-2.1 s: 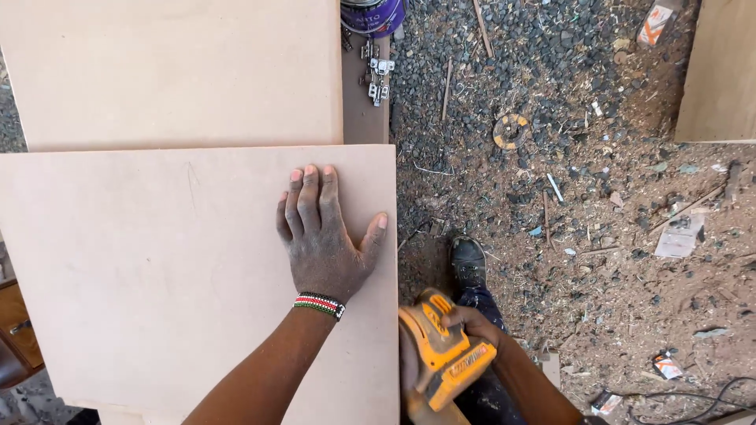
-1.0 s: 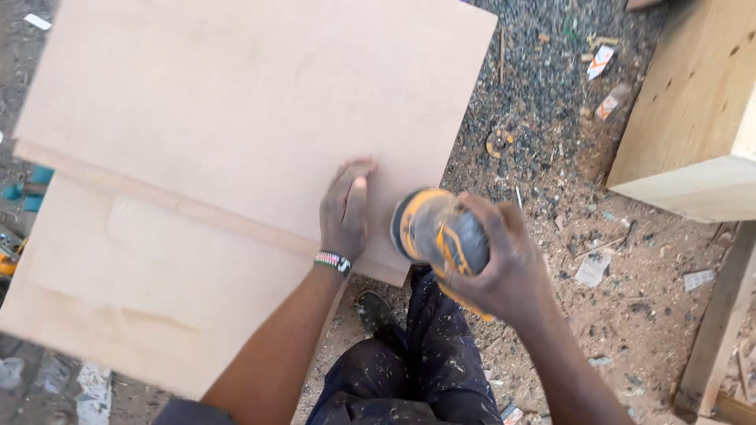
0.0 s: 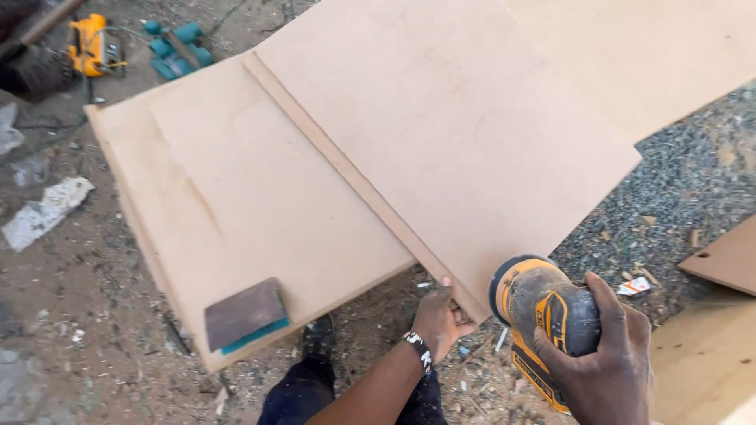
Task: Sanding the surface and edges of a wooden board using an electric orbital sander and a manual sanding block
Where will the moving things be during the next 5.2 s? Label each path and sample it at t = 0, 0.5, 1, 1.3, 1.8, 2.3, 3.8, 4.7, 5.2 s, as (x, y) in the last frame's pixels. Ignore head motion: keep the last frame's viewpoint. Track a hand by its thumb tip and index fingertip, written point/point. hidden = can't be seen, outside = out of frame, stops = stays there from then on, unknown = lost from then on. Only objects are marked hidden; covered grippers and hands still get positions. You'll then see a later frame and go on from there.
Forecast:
orange and grey orbital sander: (543, 319) (613, 306) (633, 277) (603, 261) (625, 255) (546, 291) (589, 343) (484, 213) (490, 221)
pale MDF board with a stepped edge: (443, 130) (452, 117) (446, 117) (417, 134) (442, 124) (447, 114) (474, 114) (475, 122) (493, 130)
left hand: (451, 276)/(456, 298) (450, 200)/(446, 213) (406, 145)/(393, 144) (400, 198)/(389, 199) (461, 216)/(468, 237) (360, 172)/(279, 172) (422, 222)/(421, 224) (444, 282)/(444, 292) (438, 287)/(439, 303)
right hand: (540, 339)/(592, 274) (609, 322)/(674, 263) (626, 295)/(706, 226) (602, 277)/(658, 198) (630, 272)/(687, 218) (562, 288)/(590, 224) (595, 360)/(653, 302) (495, 236)/(511, 150) (498, 240)/(508, 167)

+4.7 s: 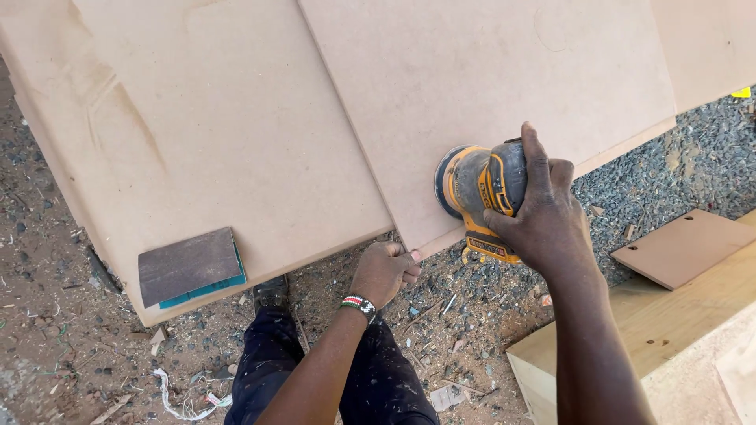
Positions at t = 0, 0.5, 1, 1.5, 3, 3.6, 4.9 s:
orange and grey orbital sander: (482, 191) (487, 201) (493, 267) (435, 285) (497, 243) (482, 265) (548, 231)
pale MDF board with a stepped edge: (490, 85) (478, 94) (406, 73) stops
left hand: (418, 253)/(416, 263) (411, 257)/(409, 273) (457, 186)/(467, 154) (469, 188)/(483, 151) (499, 175)/(517, 154) (499, 165)/(514, 153) (486, 165)/(504, 158)
right hand: (488, 218)/(527, 127) (491, 222)/(518, 145) (495, 277)/(556, 255) (450, 298)/(460, 286) (516, 248)/(525, 237) (469, 278)/(524, 273) (544, 244)/(592, 215)

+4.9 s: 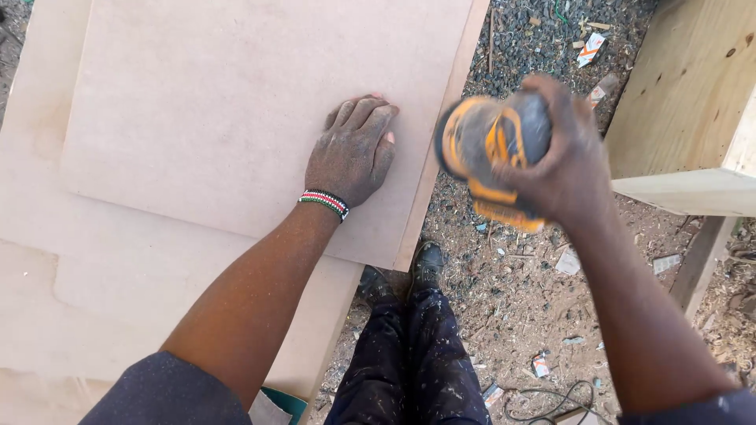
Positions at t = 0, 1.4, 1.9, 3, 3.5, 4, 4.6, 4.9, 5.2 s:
orange and grey orbital sander: (494, 148) (442, 294) (520, 83) outside outside outside outside outside outside
left hand: (387, 139)/(396, 113) (401, 149)/(397, 114) (394, 141)/(395, 114) (427, 96)/(425, 69) outside outside outside outside outside
right hand: (501, 164)/(523, 89) (432, 327)/(452, 260) (521, 90)/(554, 5) outside outside outside (536, 22)/outside outside outside

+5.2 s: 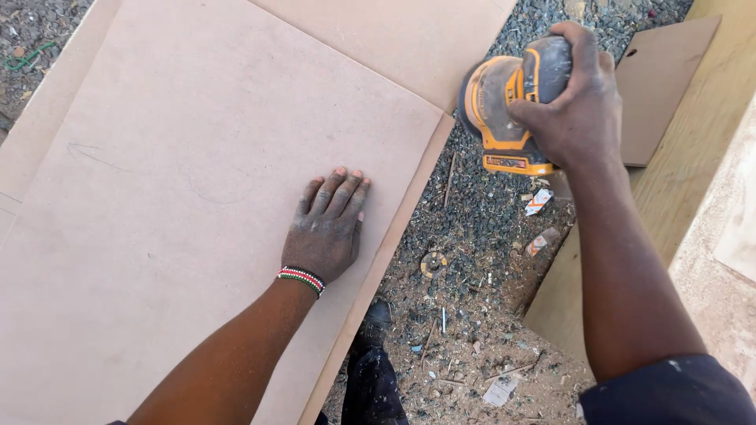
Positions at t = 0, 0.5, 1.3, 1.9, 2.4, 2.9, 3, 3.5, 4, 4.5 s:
orange and grey orbital sander: (514, 104) (408, 249) (401, 289) (306, 424) (379, 257) outside outside (361, 413) outside outside
left hand: (356, 213)/(366, 180) (349, 209)/(348, 178) (326, 218)/(346, 198) (254, 330)/(271, 309) (265, 345)/(272, 313) (236, 342)/(264, 319) (247, 341)/(272, 320) (302, 367)/(280, 332) stops
right hand: (517, 108)/(549, 34) (413, 283)/(426, 209) (409, 309)/(423, 244) outside/(318, 411) (390, 266)/(396, 203) outside outside (360, 423)/(396, 372) outside outside/(365, 407)

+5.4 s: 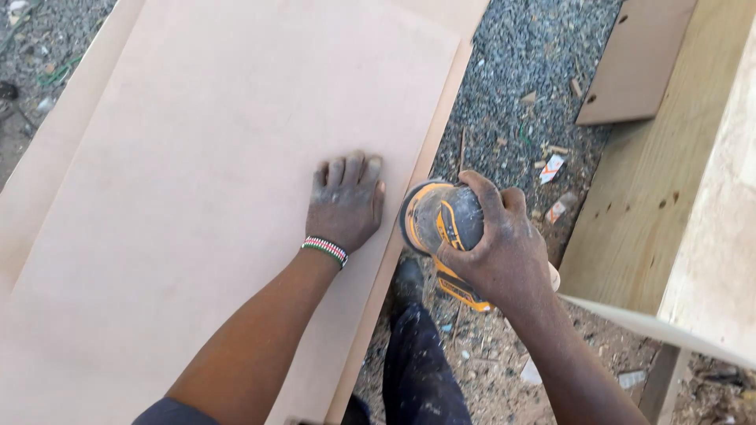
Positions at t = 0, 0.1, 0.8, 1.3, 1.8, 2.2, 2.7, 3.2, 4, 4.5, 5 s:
orange and grey orbital sander: (446, 230) (455, 197) (504, 48) (495, 76) (472, 126) (408, 308) (447, 204) (493, 73) outside outside outside
left hand: (384, 183)/(379, 163) (403, 140)/(396, 108) (417, 111)/(413, 81) (415, 112)/(416, 82) (403, 111)/(413, 90) (366, 204)/(384, 168) (385, 218)/(384, 184) (366, 226)/(382, 188) (319, 343)/(334, 313) outside outside
right hand: (449, 248)/(464, 173) (457, 218)/(471, 142) (510, 58)/outside (487, 93)/(505, 25) (461, 133)/(481, 72) (415, 356)/(409, 279) (453, 228)/(456, 160) (501, 76)/(510, 9) outside outside outside

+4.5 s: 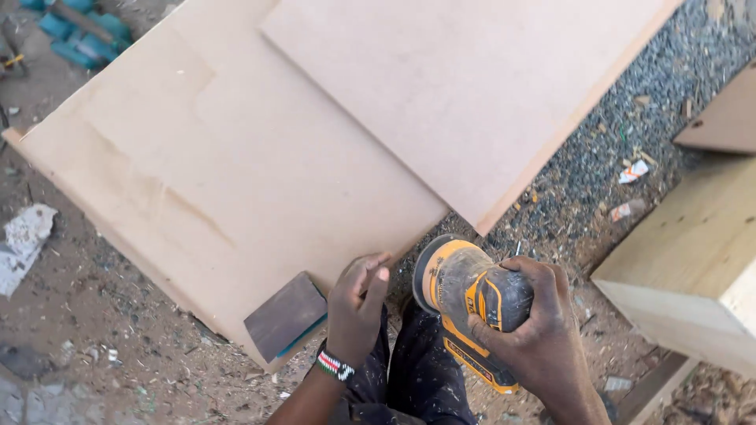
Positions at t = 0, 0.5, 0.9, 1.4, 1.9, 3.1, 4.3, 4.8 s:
orange and grey orbital sander: (472, 301) (334, 197) (297, 150) (320, 152) stops
teal sanding block with dark sandpaper: (286, 316) (307, 298) (344, 283) (449, 305) (502, 327) (465, 325) (476, 311) (449, 266)
left hand: (383, 272)/(389, 256) (328, 302)/(298, 279) (351, 263)/(333, 251) (467, 263)/(461, 262) (456, 216)/(453, 220) (462, 223)/(447, 224) (461, 251)/(437, 271) (490, 204)/(505, 152)
right hand: (478, 321)/(506, 267) (342, 223)/(334, 158) (293, 184)/(275, 103) (474, 288)/(510, 276) (535, 324)/(532, 300) (481, 312)/(487, 293) (505, 301)/(515, 279) (463, 247)/(482, 254)

